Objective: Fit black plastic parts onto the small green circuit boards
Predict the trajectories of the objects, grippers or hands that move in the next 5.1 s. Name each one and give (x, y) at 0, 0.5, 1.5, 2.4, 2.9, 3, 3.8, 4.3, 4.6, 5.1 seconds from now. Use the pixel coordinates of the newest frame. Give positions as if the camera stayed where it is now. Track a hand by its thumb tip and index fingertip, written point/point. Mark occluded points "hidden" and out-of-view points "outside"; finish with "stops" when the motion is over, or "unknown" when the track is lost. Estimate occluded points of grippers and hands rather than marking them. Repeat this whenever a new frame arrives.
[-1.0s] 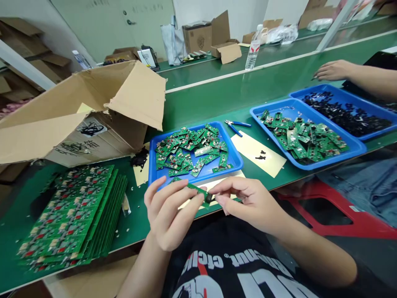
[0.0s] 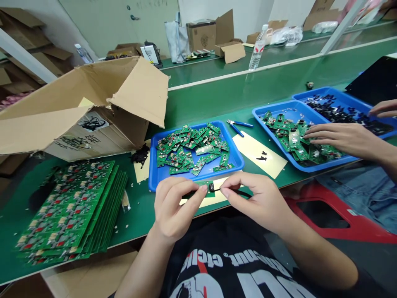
small green circuit board: (206, 189) (208, 194) (202, 182) (213, 188) (221, 193) (224, 191) (312, 127) hidden hidden hidden
thin black plastic strip: (238, 192) (230, 186) (219, 188) (219, 180) (237, 182) (240, 183) (323, 122) (318, 144) (317, 156) (289, 158)
left hand: (198, 191)/(207, 192) (201, 198)/(211, 200) (195, 186)/(204, 174) (208, 181)/(213, 169) (215, 183)/(215, 174) (216, 178)/(217, 171) (223, 180)/(228, 174) (275, 134)/(272, 132) (279, 134)/(275, 131) (276, 128)/(271, 127)
right hand: (224, 191)/(223, 197) (218, 189)/(214, 194) (212, 188)/(208, 187) (213, 179)/(211, 183) (229, 186)/(232, 176) (230, 192)/(234, 179) (312, 126)/(325, 118) (320, 141)/(320, 142) (310, 153)/(307, 153) (292, 158)/(290, 157)

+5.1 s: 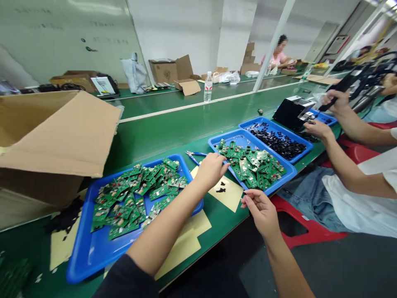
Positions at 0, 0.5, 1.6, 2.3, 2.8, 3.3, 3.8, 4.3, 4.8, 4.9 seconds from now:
thin black plastic strip: (244, 196) (200, 230) (182, 254) (179, 255) (179, 257) (181, 260) (182, 259) (182, 258) (184, 253) (175, 250)
small green circuit board: hidden hidden (154, 270) (156, 258) (149, 266) (158, 272) (159, 272) (159, 270) (158, 273) (158, 280)
left hand: (229, 165)/(225, 163) (138, 236)/(136, 233) (163, 266)/(163, 263) (169, 256)/(167, 262) (162, 262)/(161, 270) (160, 262)/(168, 238) (160, 262)/(169, 242) (159, 257)/(169, 245) (160, 258)/(164, 262) (160, 262)/(164, 265)
right hand: (247, 197)/(245, 194) (200, 233)/(199, 227) (179, 253)/(171, 251) (174, 257)/(169, 255) (178, 259)/(179, 263) (175, 265)/(172, 266) (174, 259)/(173, 261) (172, 258)/(173, 260) (173, 252)/(176, 254) (173, 251)/(175, 253)

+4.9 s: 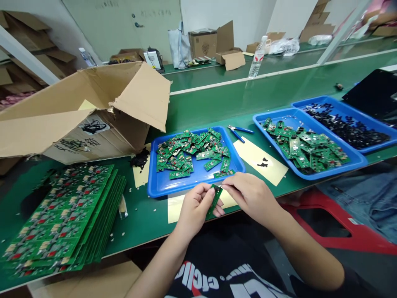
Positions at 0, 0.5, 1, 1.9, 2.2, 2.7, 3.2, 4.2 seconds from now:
thin black plastic strip: (226, 186) (221, 194) (235, 182) (214, 199) (211, 196) (214, 197) (219, 189) (235, 188)
small green circuit board: (214, 200) (217, 200) (215, 191) (206, 192) (203, 191) (210, 195) (206, 197) (210, 192)
left hand: (217, 189)/(216, 194) (220, 197)/(220, 205) (213, 196)/(222, 191) (205, 197)/(208, 187) (203, 196)/(205, 182) (211, 203)/(214, 183) (202, 190)/(215, 192) (211, 200)/(215, 182)
right hand: (226, 186)/(224, 189) (226, 191)/(217, 194) (275, 158)/(262, 154) (217, 207)/(206, 193) (215, 201)/(211, 193) (214, 199)/(217, 198) (220, 191)/(216, 195) (306, 155)/(299, 145)

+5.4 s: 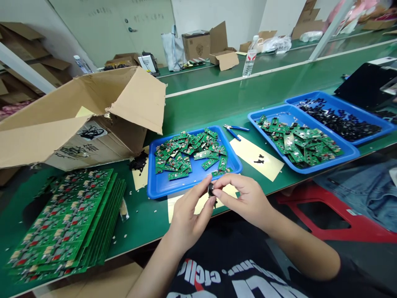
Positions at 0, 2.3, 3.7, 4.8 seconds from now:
thin black plastic strip: (213, 190) hidden (219, 183) (216, 181)
left hand: (212, 200)/(214, 176) (176, 171)/(179, 167) (194, 193)/(189, 173) (198, 189)/(192, 191)

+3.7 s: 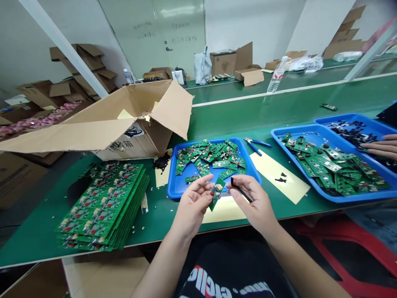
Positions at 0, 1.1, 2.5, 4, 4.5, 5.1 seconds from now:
thin black plastic strip: (241, 191) (238, 189) (239, 188) (231, 187) (235, 185) (240, 183)
small green circuit board: (216, 194) (216, 201) (222, 207) (220, 198) (227, 207) (227, 200)
left hand: (216, 196)/(212, 177) (220, 193)/(213, 195) (230, 199)/(226, 190) (224, 188)/(229, 196) (233, 199)/(230, 215) (227, 198)/(237, 200)
right hand: (233, 192)/(233, 180) (233, 188)/(225, 185) (241, 187)/(237, 189) (239, 191)/(226, 186) (238, 198)/(225, 200) (279, 170)/(263, 160)

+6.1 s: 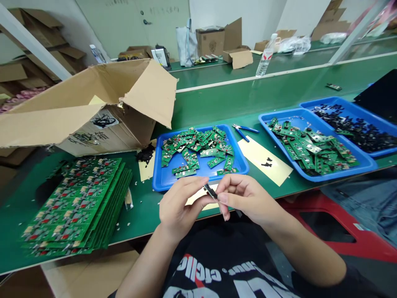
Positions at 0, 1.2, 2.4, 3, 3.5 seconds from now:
thin black plastic strip: (214, 195) (215, 189) (214, 178) (222, 186) (224, 195)
small green circuit board: (207, 190) (206, 179) (204, 188) (209, 200) (212, 185)
left hand: (213, 198)/(211, 183) (209, 189)/(205, 174) (204, 178)/(209, 177) (216, 192)/(214, 201) (210, 191)/(218, 176)
right hand: (218, 199)/(220, 199) (218, 192)/(222, 196) (220, 180)/(212, 182) (221, 187)/(214, 172) (222, 185)/(210, 180)

